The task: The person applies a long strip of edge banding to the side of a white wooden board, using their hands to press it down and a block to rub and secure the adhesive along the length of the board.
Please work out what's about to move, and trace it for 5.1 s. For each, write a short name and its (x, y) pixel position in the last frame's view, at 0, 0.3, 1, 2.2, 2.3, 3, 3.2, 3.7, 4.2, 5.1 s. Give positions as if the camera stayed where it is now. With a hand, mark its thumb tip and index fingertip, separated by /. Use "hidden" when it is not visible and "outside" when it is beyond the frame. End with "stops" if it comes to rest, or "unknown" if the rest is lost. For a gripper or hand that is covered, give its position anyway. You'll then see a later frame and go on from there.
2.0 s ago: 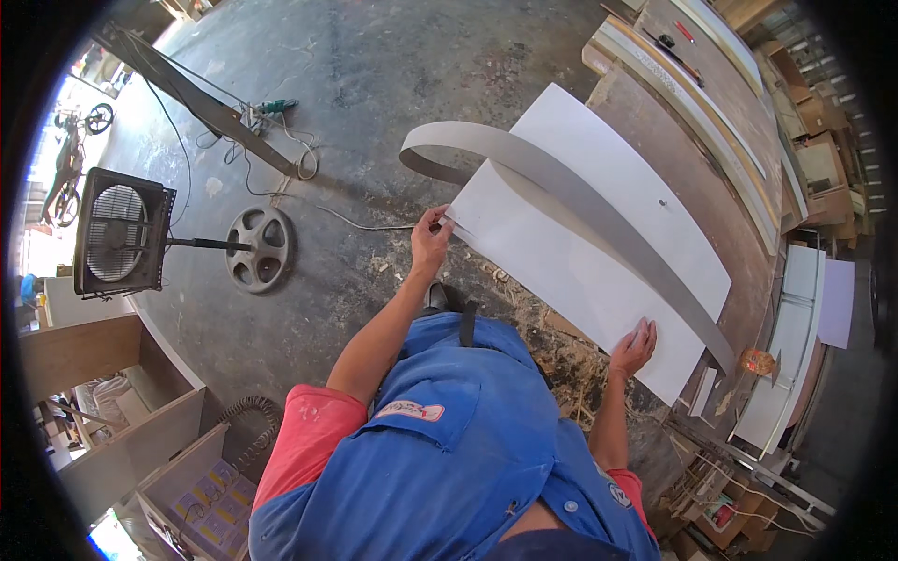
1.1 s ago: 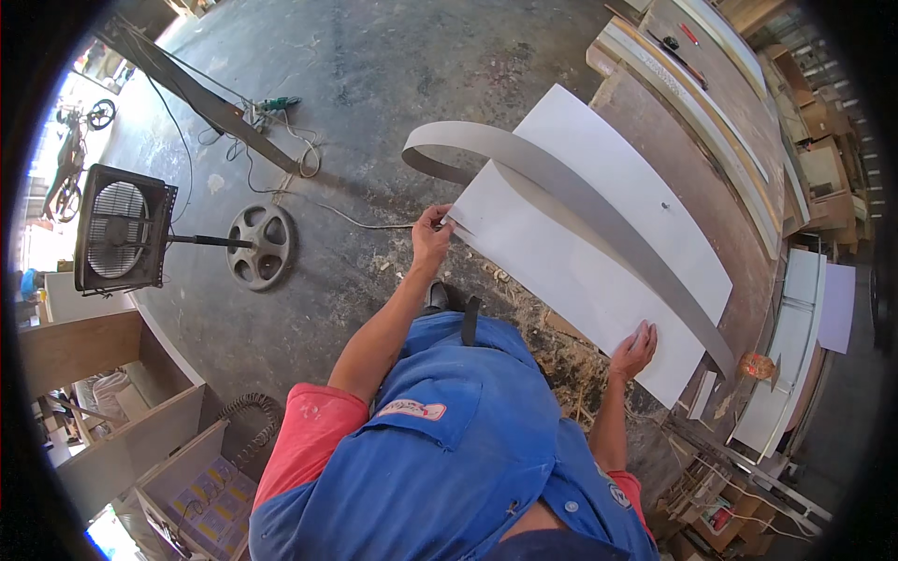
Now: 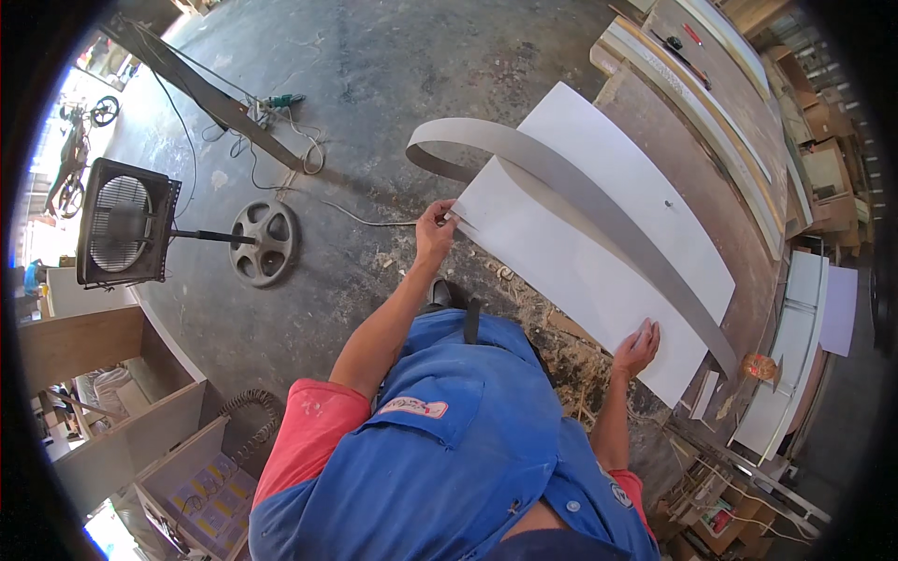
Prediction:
large white wooden board: (600, 240) (602, 240) (605, 247) (595, 227) (591, 227) (596, 223) (596, 218) (595, 220) (608, 230) (619, 250)
left hand: (456, 219)/(456, 205) (455, 218)/(454, 204) (444, 216)/(445, 204) (459, 219)/(462, 217) (461, 212)/(464, 210) (479, 231)/(474, 233) (478, 234)/(475, 230) (478, 220)/(475, 215) (478, 216)/(481, 208) (470, 184)/(476, 174)
right hand: (640, 334)/(650, 321) (640, 333)/(651, 320) (638, 334)/(649, 321) (498, 258)/(554, 240) (498, 258)/(556, 241) (498, 252)/(561, 234) (493, 251)/(555, 231) (492, 240)/(561, 232) (493, 232)/(561, 227) (602, 335)/(615, 341)

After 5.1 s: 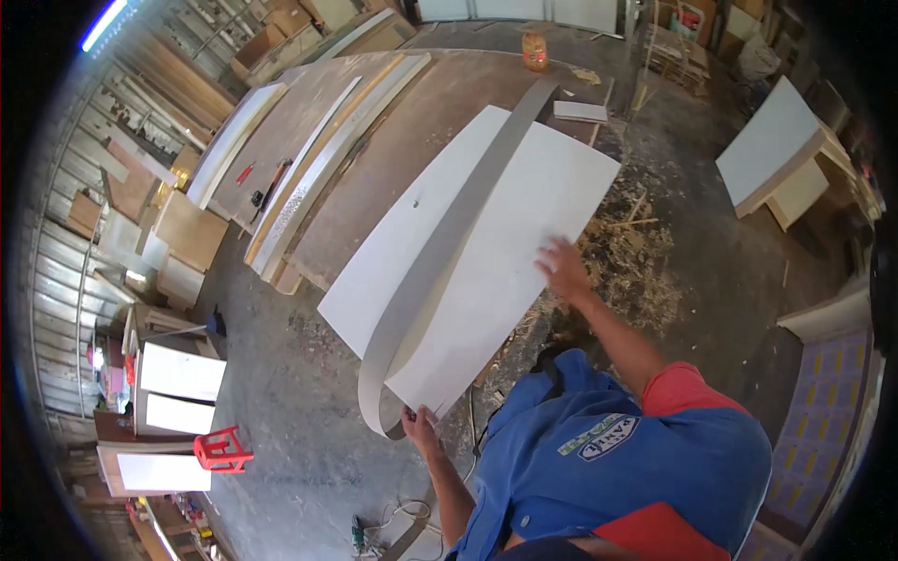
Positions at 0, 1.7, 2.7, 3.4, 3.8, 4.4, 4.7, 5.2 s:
left hand: (421, 404)/(412, 396) (430, 396)/(438, 408) (460, 399)/(458, 401) (463, 395)/(459, 396) (452, 396)/(453, 389) (470, 441)/(472, 436) (491, 493)/(494, 489) (490, 468)/(491, 464)
right hand: (542, 262)/(546, 244) (593, 165)/(604, 172) (581, 157)/(595, 169) (609, 327)/(616, 329) (586, 330)/(592, 330) (461, 401)/(446, 373) (462, 393)/(447, 370) (472, 392)/(452, 368)

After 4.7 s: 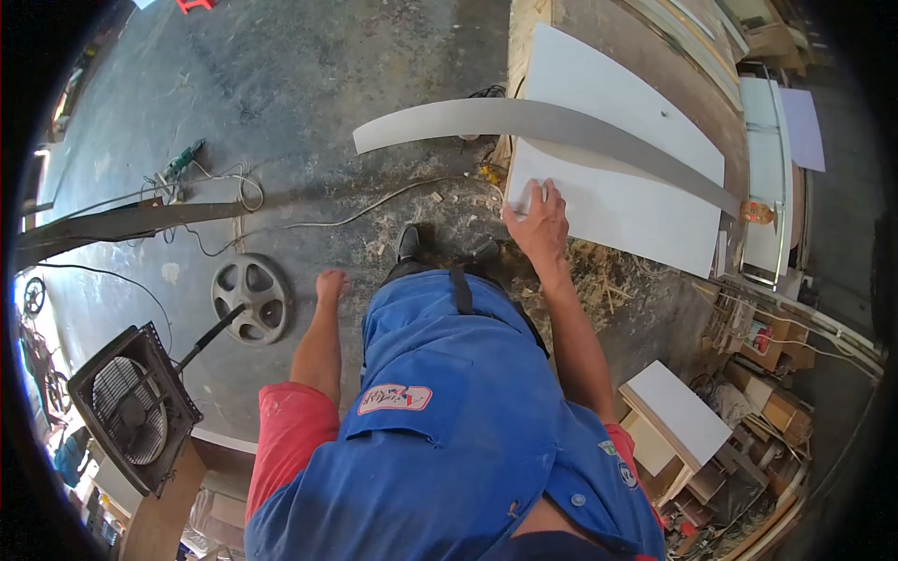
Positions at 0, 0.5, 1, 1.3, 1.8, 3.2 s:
small rubbing block: hidden (378, 250) (407, 235) (428, 225) (469, 206) (498, 198)
left hand: (343, 272)/(346, 271) (372, 255)/(374, 252) (374, 263)/(374, 262) (371, 268)/(373, 266) (469, 209)/(470, 201) (513, 202)/(513, 201)
right hand: (512, 206)/(535, 182) (519, 218)/(542, 188) (541, 182)/(554, 176) (504, 195)/(544, 170) (511, 201)/(547, 168) (528, 210)/(556, 175)

